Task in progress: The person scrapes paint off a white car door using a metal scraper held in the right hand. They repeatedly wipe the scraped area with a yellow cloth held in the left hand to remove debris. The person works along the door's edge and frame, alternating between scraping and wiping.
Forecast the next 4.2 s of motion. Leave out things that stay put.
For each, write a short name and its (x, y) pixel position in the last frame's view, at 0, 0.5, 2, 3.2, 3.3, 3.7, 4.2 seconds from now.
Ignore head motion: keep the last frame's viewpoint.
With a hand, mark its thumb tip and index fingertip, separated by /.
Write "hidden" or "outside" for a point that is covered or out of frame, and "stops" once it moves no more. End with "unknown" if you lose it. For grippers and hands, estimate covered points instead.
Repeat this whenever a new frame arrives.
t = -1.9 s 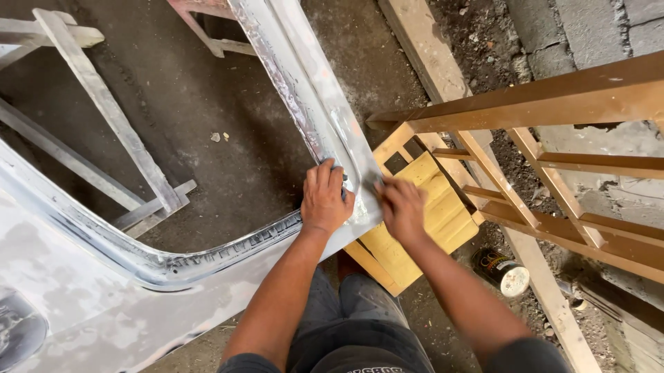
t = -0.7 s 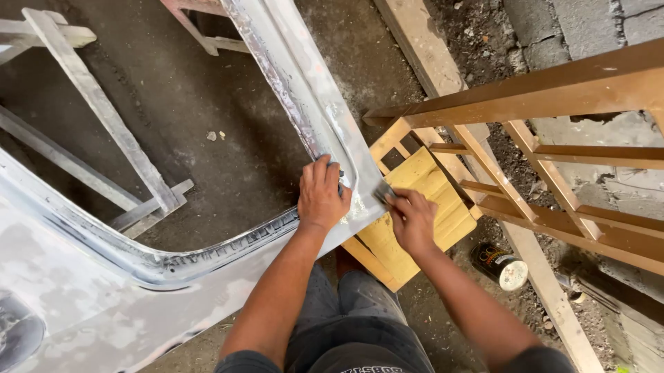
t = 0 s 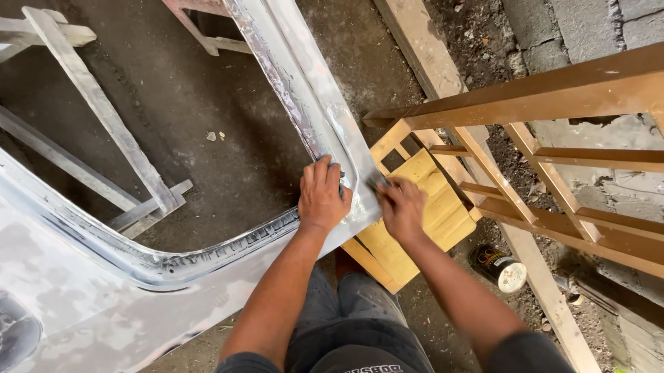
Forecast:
small dark scraper block: (378, 183) (376, 196) (349, 116) (352, 112) (364, 138) (359, 134) (384, 208)
yellow and grey cloth: (340, 183) (342, 184) (341, 177) (343, 178) (344, 179) (347, 179) (350, 101)
left hand: (342, 186)/(338, 166) (344, 187)/(339, 167) (344, 187)/(338, 166) (347, 188)/(341, 167) (347, 188)/(340, 167) (345, 188)/(341, 166) (355, 123)/(344, 91)
right hand: (379, 196)/(378, 186) (379, 207)/(373, 195) (359, 133)/(354, 124) (361, 129)/(356, 123) (371, 153)/(366, 142) (362, 143)/(360, 136) (388, 224)/(385, 211)

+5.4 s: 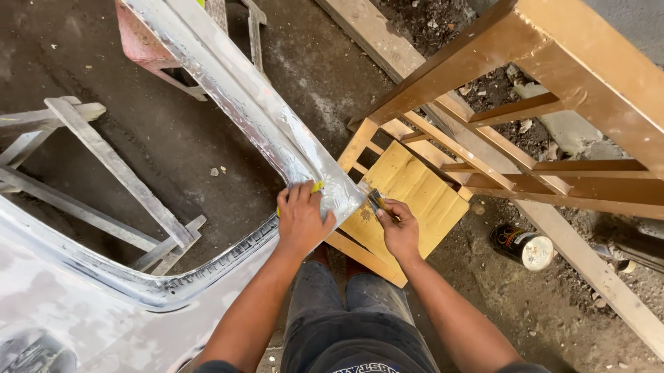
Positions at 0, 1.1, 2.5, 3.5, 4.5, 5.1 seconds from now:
small dark scraper block: (379, 202) (380, 199) (369, 205) (356, 234) (255, 278) (244, 269)
left hand: (329, 211)/(320, 190) (365, 246)/(359, 202) (304, 293)/(304, 261) (283, 302)/(283, 266) (216, 347)/(200, 318) (223, 348)/(201, 316)
right hand: (380, 212)/(381, 207) (382, 209)/(383, 204) (367, 213)/(373, 206) (353, 242)/(361, 236) (259, 289)/(260, 282) (250, 277)/(244, 271)

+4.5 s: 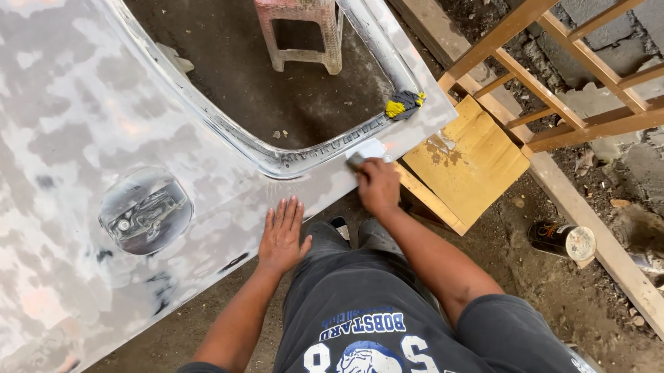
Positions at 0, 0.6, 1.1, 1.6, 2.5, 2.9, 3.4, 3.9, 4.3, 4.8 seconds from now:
small dark scraper block: (357, 164) (350, 150) (372, 141) (392, 127) (427, 110) (442, 103) (434, 94) (428, 101) (380, 140) (394, 114)
yellow and grey cloth: (404, 105) (404, 105) (404, 105) (404, 105) (404, 105) (395, 96) (343, 147) stops
left hand: (309, 237)/(299, 203) (316, 237)/(300, 201) (296, 233)/(272, 200) (295, 235)/(272, 202) (393, 128)/(396, 92) (387, 112)/(389, 95) (351, 164)/(335, 157) (342, 162)/(334, 146) stops
right hand: (359, 175)/(361, 168) (354, 160)/(350, 152) (375, 148)/(373, 143) (386, 139)/(385, 136) (339, 201)/(332, 191) (440, 118)/(442, 111) (428, 109)/(427, 104) (423, 113)/(422, 109) (389, 147)/(381, 141) (399, 120)/(390, 111)

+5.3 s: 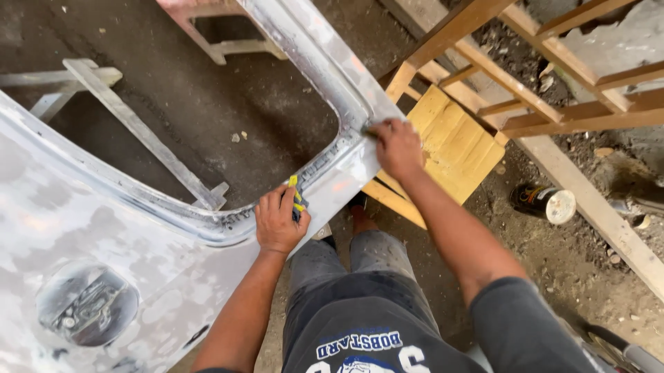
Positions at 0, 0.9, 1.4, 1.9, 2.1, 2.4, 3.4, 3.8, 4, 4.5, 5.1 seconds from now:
small dark scraper block: (372, 132) (355, 169) (401, 125) (406, 132) (405, 126) (408, 121) (433, 124) (428, 123) (426, 120) (426, 119) (407, 116)
yellow and grey cloth: (296, 199) (304, 191) (381, 125) (382, 119) stops
left hand: (302, 209)/(293, 188) (309, 207)/(300, 184) (382, 164)/(371, 136) (394, 141)/(400, 115) (393, 138)/(391, 102) (380, 106)/(371, 68) (419, 162)/(419, 119) (385, 113)/(375, 69) (397, 136)/(390, 91) (395, 126)/(380, 81) (373, 170)/(362, 141)
right hand: (369, 142)/(363, 131) (362, 172)/(347, 167) (401, 138)/(402, 126) (405, 143)/(406, 130) (404, 138)/(405, 126) (406, 130)/(409, 120) (428, 129)/(437, 124) (423, 128)/(431, 122) (421, 126)/(430, 121) (420, 124)/(428, 118) (405, 123)/(406, 113)

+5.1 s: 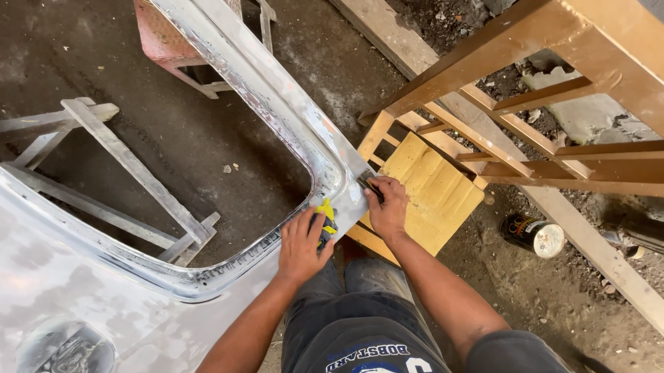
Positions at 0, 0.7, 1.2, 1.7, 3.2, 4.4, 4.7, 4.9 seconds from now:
small dark scraper block: (369, 185) (365, 177) (357, 162) (349, 158) (282, 91) (284, 97) (287, 96) (258, 65)
yellow and grey cloth: (325, 222) (326, 127) (290, 70) (261, 60) (232, 69) (227, 68) stops
left hand: (332, 240)/(322, 212) (328, 150)/(334, 136) (304, 108)/(300, 84) (277, 95)/(275, 80) (263, 111)/(250, 94) stops
right hand: (368, 192)/(370, 182) (363, 186)/(366, 176) (354, 170)/(357, 160) (348, 168)/(350, 157) (289, 99)/(284, 92) (294, 108)/(285, 99) (291, 102)/(289, 98) (269, 76)/(262, 69)

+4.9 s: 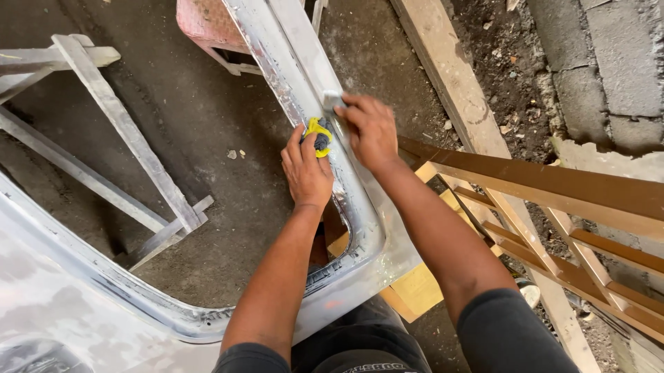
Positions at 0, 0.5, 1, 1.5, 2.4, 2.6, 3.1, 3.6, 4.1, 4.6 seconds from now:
small dark scraper block: (335, 103) (340, 111) (368, 165) (381, 188) (337, 110) (339, 114) (332, 102) (364, 164) (376, 186) (342, 127)
right hand: (344, 119)/(338, 109) (348, 126)/(343, 116) (373, 176)/(368, 166) (390, 199)/(383, 187) (346, 125)/(340, 112) (348, 129)/(340, 114) (343, 124)/(336, 111) (371, 175)/(366, 164) (385, 199)/(372, 184) (353, 142)/(343, 126)

